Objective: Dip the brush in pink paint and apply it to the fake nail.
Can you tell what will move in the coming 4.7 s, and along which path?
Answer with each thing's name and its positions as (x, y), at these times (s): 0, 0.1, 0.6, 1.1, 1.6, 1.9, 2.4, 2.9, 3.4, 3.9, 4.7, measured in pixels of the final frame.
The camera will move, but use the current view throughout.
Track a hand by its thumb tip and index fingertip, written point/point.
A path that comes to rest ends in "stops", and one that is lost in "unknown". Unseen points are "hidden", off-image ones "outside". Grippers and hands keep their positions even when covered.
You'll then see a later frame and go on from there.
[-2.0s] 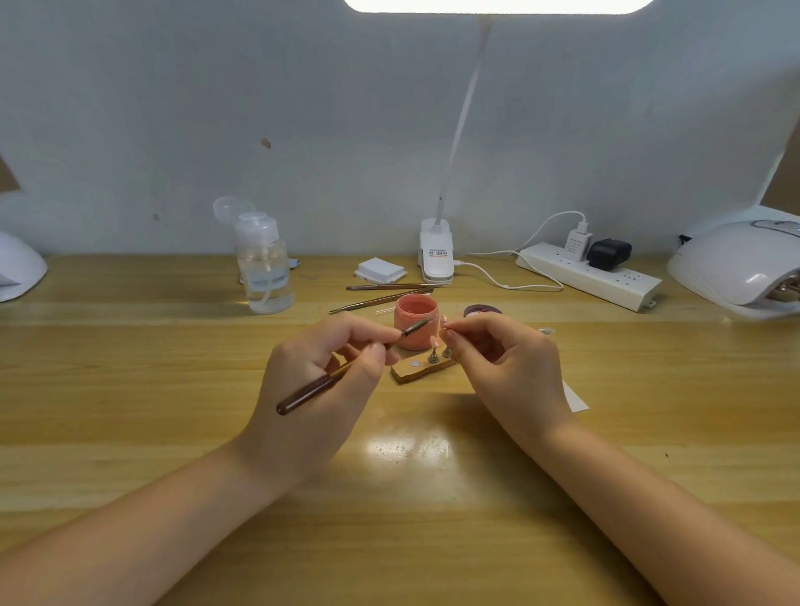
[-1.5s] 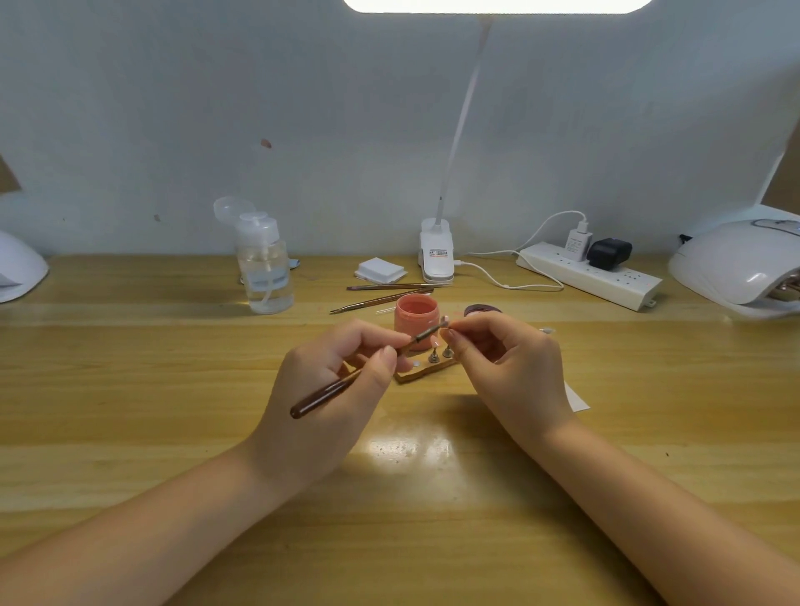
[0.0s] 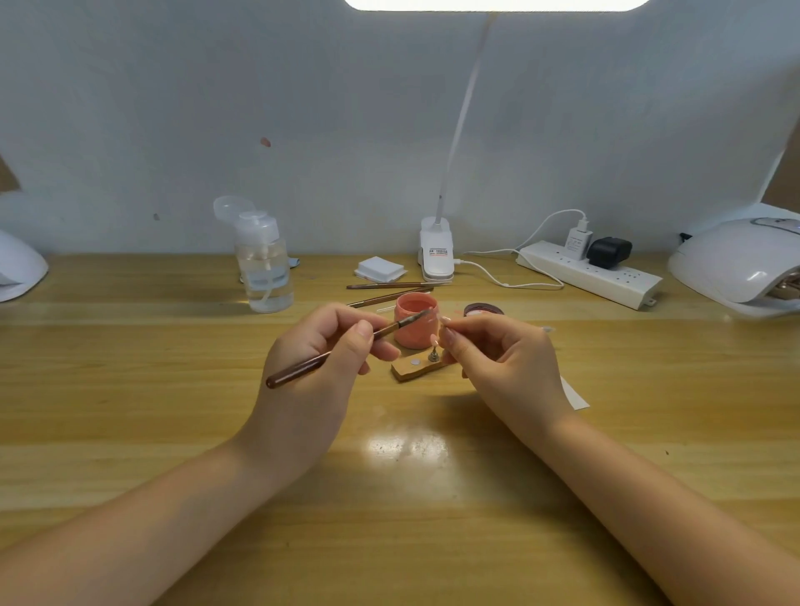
brown nail brush: (350, 346) (353, 346) (352, 349) (356, 361) (357, 363) (353, 347) (354, 354) (354, 363) (360, 367) (362, 360) (353, 344)
left hand: (366, 326)/(390, 327) (371, 326)/(392, 322) (372, 330)/(395, 329) (379, 341)/(401, 340) (383, 343)/(404, 344) (368, 328)/(394, 325) (371, 337)/(400, 335) (377, 343)/(400, 341) (386, 350)/(406, 342) (388, 343)/(408, 335) (384, 325)/(401, 325)

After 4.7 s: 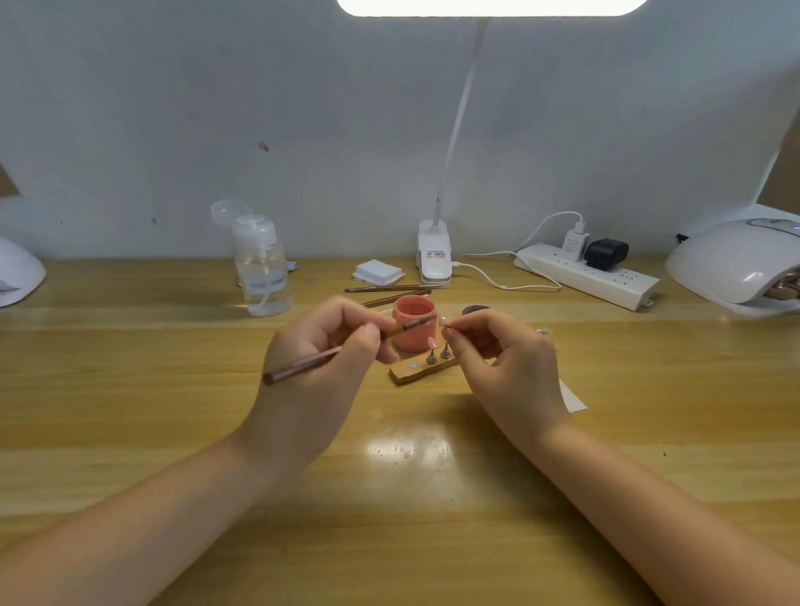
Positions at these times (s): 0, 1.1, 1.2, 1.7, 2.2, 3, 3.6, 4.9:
brown nail brush: (350, 347) (338, 276) (328, 277) (326, 286) (366, 360) (366, 368) (366, 362) (368, 357)
left hand: (381, 329)/(398, 328) (342, 278)/(359, 284) (333, 279)/(351, 285) (335, 273)/(353, 275) (391, 346)/(412, 341) (394, 349)/(413, 340) (395, 346)/(411, 336) (397, 342)/(413, 334)

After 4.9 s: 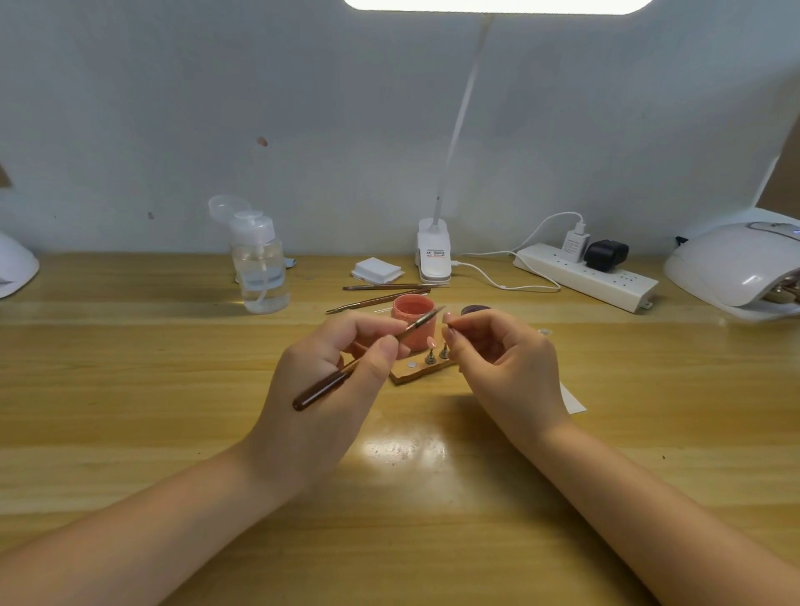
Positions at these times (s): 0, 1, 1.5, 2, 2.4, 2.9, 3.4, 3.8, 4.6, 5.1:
brown nail brush: (368, 356) (361, 355) (360, 365) (356, 364) (357, 357) (364, 360) (361, 351) (356, 364) (366, 360) (342, 345)
left hand: (396, 341)/(412, 334) (391, 337)/(408, 330) (396, 347)/(413, 341) (385, 338)/(401, 342) (382, 333)/(399, 337) (389, 343)/(407, 338) (382, 338)/(403, 331) (377, 346)/(402, 345) (386, 342)/(408, 338) (366, 324)/(384, 324)

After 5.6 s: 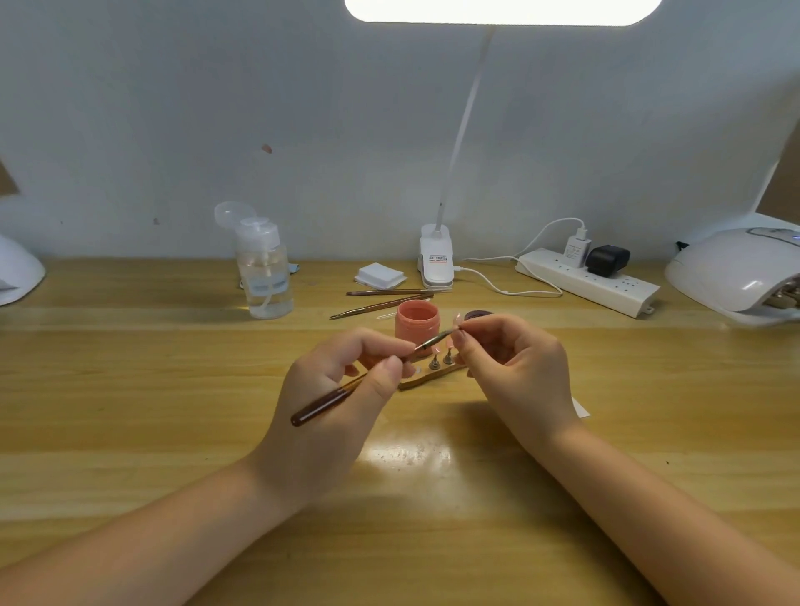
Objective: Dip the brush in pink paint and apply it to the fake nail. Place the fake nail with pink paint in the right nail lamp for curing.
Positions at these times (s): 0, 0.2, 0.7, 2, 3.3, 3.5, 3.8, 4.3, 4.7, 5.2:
brown nail brush: (372, 374) (379, 371) (339, 353) (338, 354) (632, 321) (657, 331) (657, 329) (662, 331) (647, 329) (645, 330)
pink fake nail on metal stand: (459, 324) (459, 324) (417, 358) (400, 367) (743, 307) hidden hidden hidden hidden hidden
wooden holder with pink nails: (432, 371) (432, 371) (432, 371) (428, 381) (785, 332) outside outside outside outside outside
left hand: (403, 358)/(422, 347) (410, 355)/(424, 347) (352, 337)/(369, 330) (349, 338)/(365, 333) (661, 302)/(670, 299) (677, 317)/(689, 314) (681, 314)/(693, 311) (685, 317)/(699, 316) (666, 309)/(682, 309) (664, 312)/(675, 312)
right hand: (454, 337)/(454, 326) (455, 336)/(455, 327) (420, 363)/(415, 361) (468, 377)/(470, 359) (789, 347)/outside outside outside (775, 318)/(790, 327) outside (776, 241)/(774, 237)

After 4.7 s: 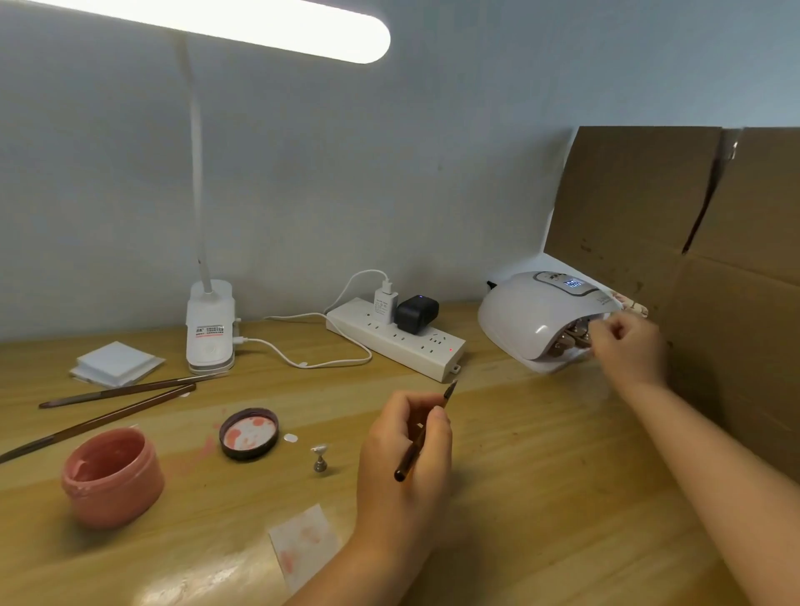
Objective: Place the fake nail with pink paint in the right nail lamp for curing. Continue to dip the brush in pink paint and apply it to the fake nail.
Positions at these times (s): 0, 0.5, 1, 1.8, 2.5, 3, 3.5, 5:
brown nail brush: (425, 432) (424, 433) (418, 422) outside outside outside outside outside
left hand: (445, 402)/(458, 403) (443, 406)/(453, 405) (431, 404)/(446, 403) outside outside outside unknown
right hand: (591, 325)/(592, 341) (556, 285)/(556, 279) (553, 311)/(564, 290) outside outside outside outside outside

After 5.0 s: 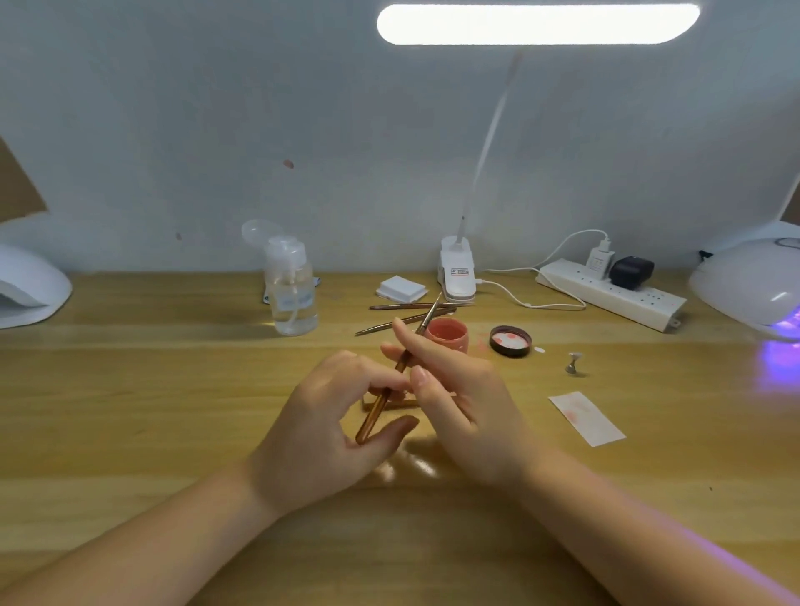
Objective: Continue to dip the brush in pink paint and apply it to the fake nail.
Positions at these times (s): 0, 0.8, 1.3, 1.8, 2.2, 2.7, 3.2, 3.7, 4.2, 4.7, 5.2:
brown nail brush: (400, 369) (330, 361) (343, 358) (414, 260) (446, 291) (376, 284) (342, 299) (269, 345) (253, 354) (257, 367) (284, 404)
wooden holder with clear nails: (400, 402) (415, 396) (426, 400) stops
clear fake nail on metal stand: hidden (382, 384) (392, 390) (394, 388) (394, 388) (394, 388) (394, 388) (394, 388) (381, 385) (372, 389) (397, 351)
left hand: (418, 416)/(415, 376) (352, 347)/(359, 346) (358, 347)/(369, 345) (424, 256)/(427, 275) (451, 300)/(456, 307) (382, 282)/(389, 293) (352, 294)/(359, 299) (272, 334)/(289, 331) (270, 337)/(281, 335) (275, 346)/(288, 348) (310, 385)/(324, 357)
right hand: (415, 366)/(393, 313) (455, 387)/(467, 366) (464, 394)/(474, 378) (470, 397)/(480, 382) (469, 396)/(479, 383) (470, 396)/(479, 381) (469, 391)/(473, 378) (446, 384)/(452, 371) (356, 384)/(375, 393) (355, 379)/(370, 393) (376, 364)/(374, 357)

